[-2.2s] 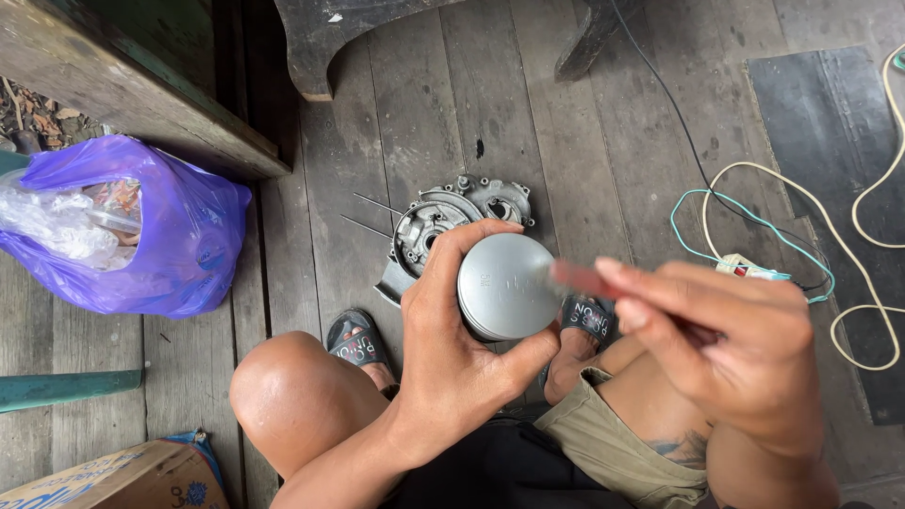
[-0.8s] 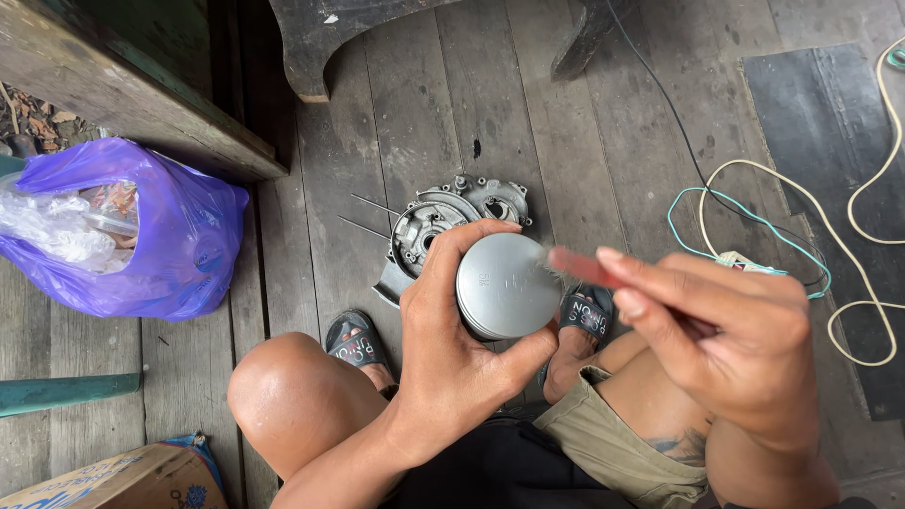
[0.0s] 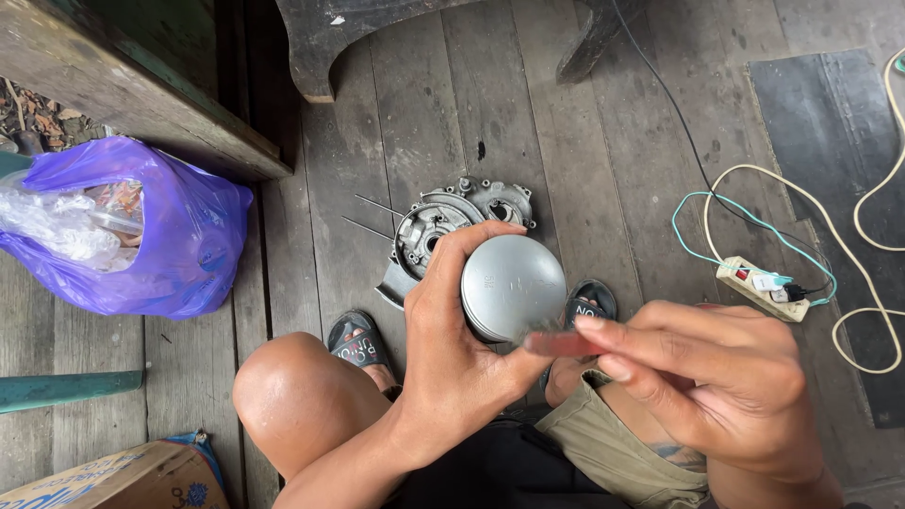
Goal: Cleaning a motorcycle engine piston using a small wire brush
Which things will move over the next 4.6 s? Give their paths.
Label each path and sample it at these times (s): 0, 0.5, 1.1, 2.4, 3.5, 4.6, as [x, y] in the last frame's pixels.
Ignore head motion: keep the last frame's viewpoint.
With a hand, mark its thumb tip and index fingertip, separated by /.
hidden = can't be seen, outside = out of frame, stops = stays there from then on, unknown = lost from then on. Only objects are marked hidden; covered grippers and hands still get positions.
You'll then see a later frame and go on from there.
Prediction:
small red wire brush: [583, 344] [606, 286] [610, 305] [620, 281] [594, 340] [618, 291]
right hand: [607, 365]/[588, 329] [619, 308]/[607, 270] [626, 324]/[608, 288] [630, 308]/[624, 265] [619, 363]/[598, 328] [633, 314]/[621, 273]

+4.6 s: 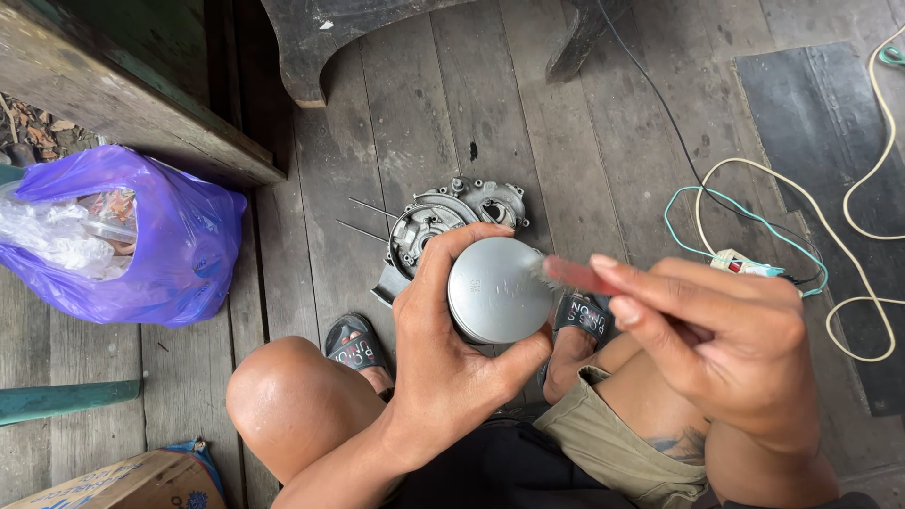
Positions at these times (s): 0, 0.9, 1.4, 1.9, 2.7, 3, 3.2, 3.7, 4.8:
small red wire brush: [601, 284] [597, 296] [580, 338] [594, 293] [589, 323] [589, 327] [588, 315] [600, 288] [571, 333]
left hand: [530, 329]/[501, 236] [533, 328]/[501, 237] [541, 328]/[499, 235] [531, 328]/[498, 235] [528, 331]/[500, 233] [529, 336]/[496, 236] [532, 333]/[498, 237] [534, 334]/[501, 241] [551, 335]/[505, 241]
right hand: [617, 306]/[602, 266] [614, 317]/[598, 281] [603, 358]/[583, 323] [610, 314]/[593, 275] [607, 344]/[591, 297] [609, 349]/[590, 304] [608, 341]/[592, 294] [616, 308]/[603, 268] [600, 354]/[575, 320]

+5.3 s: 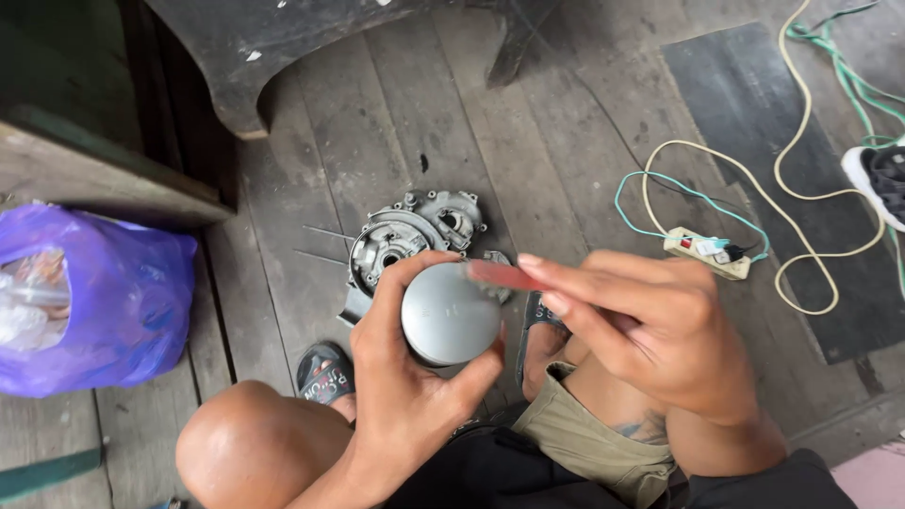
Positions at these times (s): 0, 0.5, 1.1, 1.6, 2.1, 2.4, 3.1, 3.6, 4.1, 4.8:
small red wire brush: [520, 280] [509, 345] [511, 305] [521, 291] [499, 336] [498, 343] [507, 342] [509, 339] [518, 304] [503, 335]
left hand: [491, 341]/[452, 259] [507, 342]/[458, 259] [489, 349]/[454, 260] [485, 339]/[447, 258] [485, 345]/[442, 256] [500, 339]/[444, 256] [494, 342]/[444, 260] [483, 345]/[442, 257] [483, 336]/[441, 255] [474, 339]/[434, 253]
right hand: [556, 299]/[526, 265] [549, 357]/[516, 329] [550, 322]/[521, 292] [556, 311]/[528, 277] [538, 353]/[507, 321] [537, 359]/[506, 328] [543, 358]/[511, 327] [548, 354]/[515, 322] [554, 321]/[523, 287] [535, 351]/[506, 321]

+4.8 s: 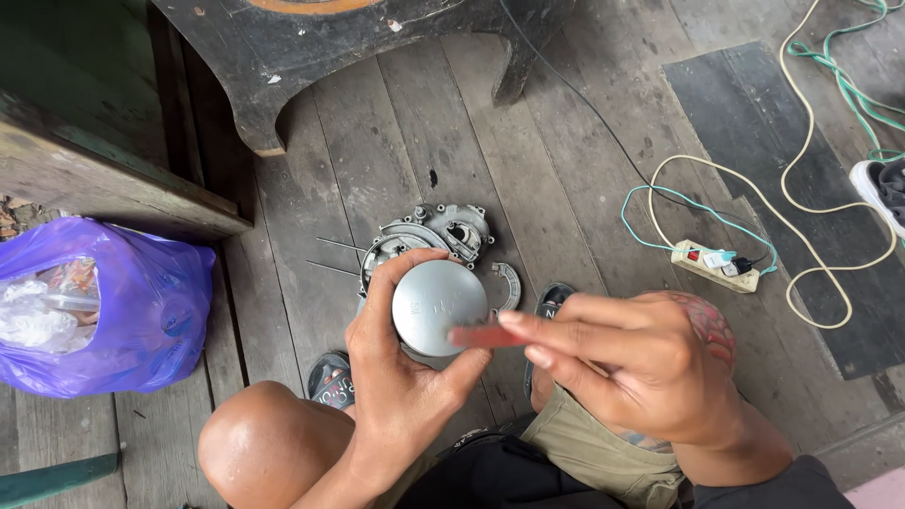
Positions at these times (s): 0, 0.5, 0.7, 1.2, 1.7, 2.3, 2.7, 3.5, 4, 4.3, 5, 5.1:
silver engine piston: [440, 311] [432, 309] [430, 309] [431, 308] [432, 308] [434, 308] [445, 310] [472, 320] [423, 303] [418, 301] [452, 310] [460, 314]
small red wire brush: [503, 336] [505, 296] [509, 293] [498, 334] [511, 288] [513, 305] [518, 296] [504, 292] [498, 303] [500, 304] [504, 297] [502, 296]
left hand: [476, 341]/[437, 257] [478, 327]/[435, 254] [477, 329]/[433, 254] [480, 333]/[433, 254] [477, 325]/[433, 252] [475, 335]/[434, 253] [481, 332]/[443, 255] [492, 341]/[472, 266] [465, 336]/[433, 253] [472, 331]/[437, 254] [476, 337]/[448, 259] [484, 344]/[457, 263]
right hand: [536, 352]/[507, 323] [538, 319]/[511, 285] [543, 313]/[516, 279] [535, 355]/[502, 324] [545, 311]/[516, 277] [545, 328]/[515, 298] [549, 317]/[522, 286] [536, 313]/[508, 285] [536, 327]/[501, 292] [539, 328]/[506, 295] stops

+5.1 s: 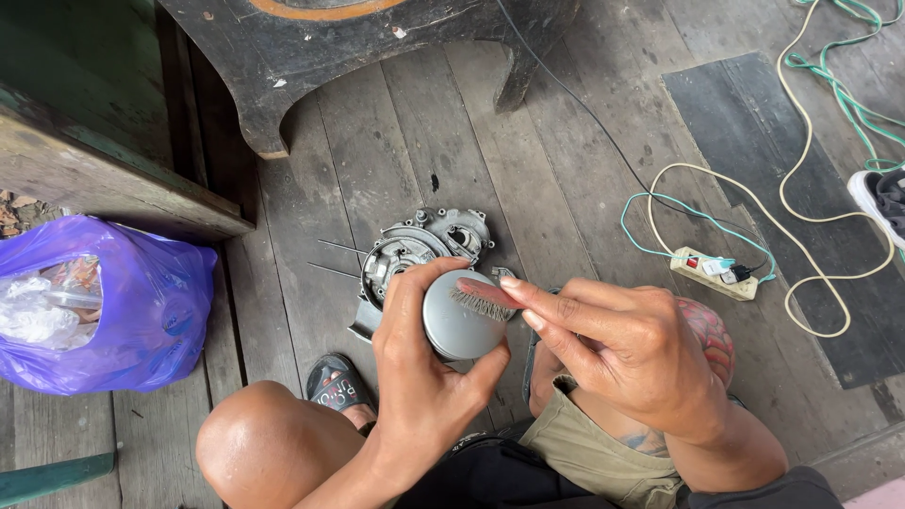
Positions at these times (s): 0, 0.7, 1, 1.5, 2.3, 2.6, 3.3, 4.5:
silver engine piston: [464, 315] [478, 323] [453, 311] [439, 308] [435, 308] [434, 306] [438, 337] [484, 325]
small red wire brush: [506, 298] [507, 299] [504, 303] [523, 302] [507, 336] [512, 323] [529, 314] [484, 333]
left hand: [487, 345]/[463, 265] [503, 359]/[482, 271] [480, 345]/[455, 261] [481, 336]/[445, 257] [481, 339]/[441, 258] [471, 342]/[441, 255] [452, 338]/[464, 264] [517, 352]/[475, 260]
right hand: [545, 326]/[510, 290] [539, 321]/[513, 292] [537, 326]/[507, 293] [548, 320]/[519, 289] [543, 352]/[512, 326] [546, 342]/[518, 313] [558, 330]/[533, 301] [518, 349]/[486, 327]

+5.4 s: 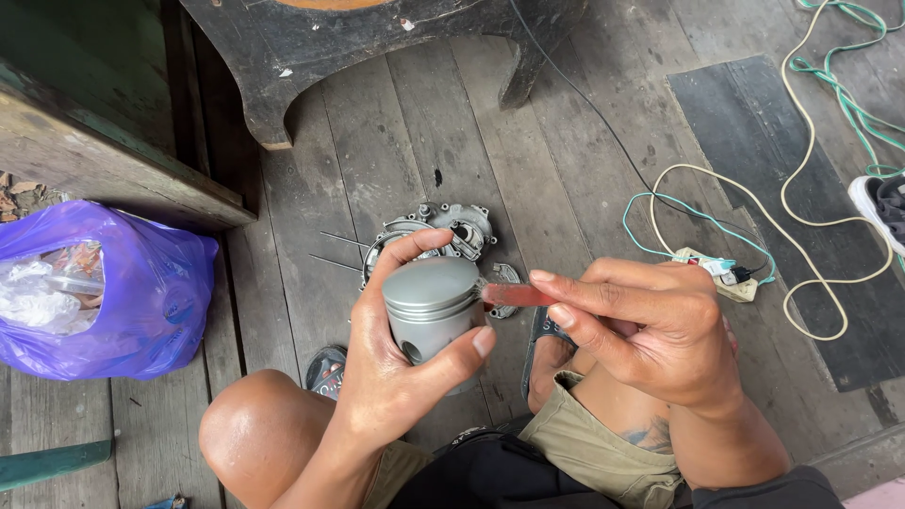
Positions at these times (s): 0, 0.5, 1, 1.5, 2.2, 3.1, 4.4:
silver engine piston: [436, 314] [441, 311] [463, 315] [446, 309] [434, 316] [443, 322] [435, 324]
small red wire brush: [534, 296] [528, 306] [513, 323] [502, 315] [505, 293] [509, 309] [506, 302]
left hand: [485, 344]/[446, 239] [494, 338]/[446, 240] [508, 345]/[464, 248] [493, 339]/[454, 243] [476, 331]/[443, 239] [486, 358]/[446, 248] [474, 351]/[438, 247]
right hand: [559, 312]/[539, 283] [552, 320]/[529, 295] [541, 340]/[517, 312] [534, 333]/[514, 303] [543, 314]/[518, 280] [549, 325]/[525, 303] [547, 321]/[525, 292]

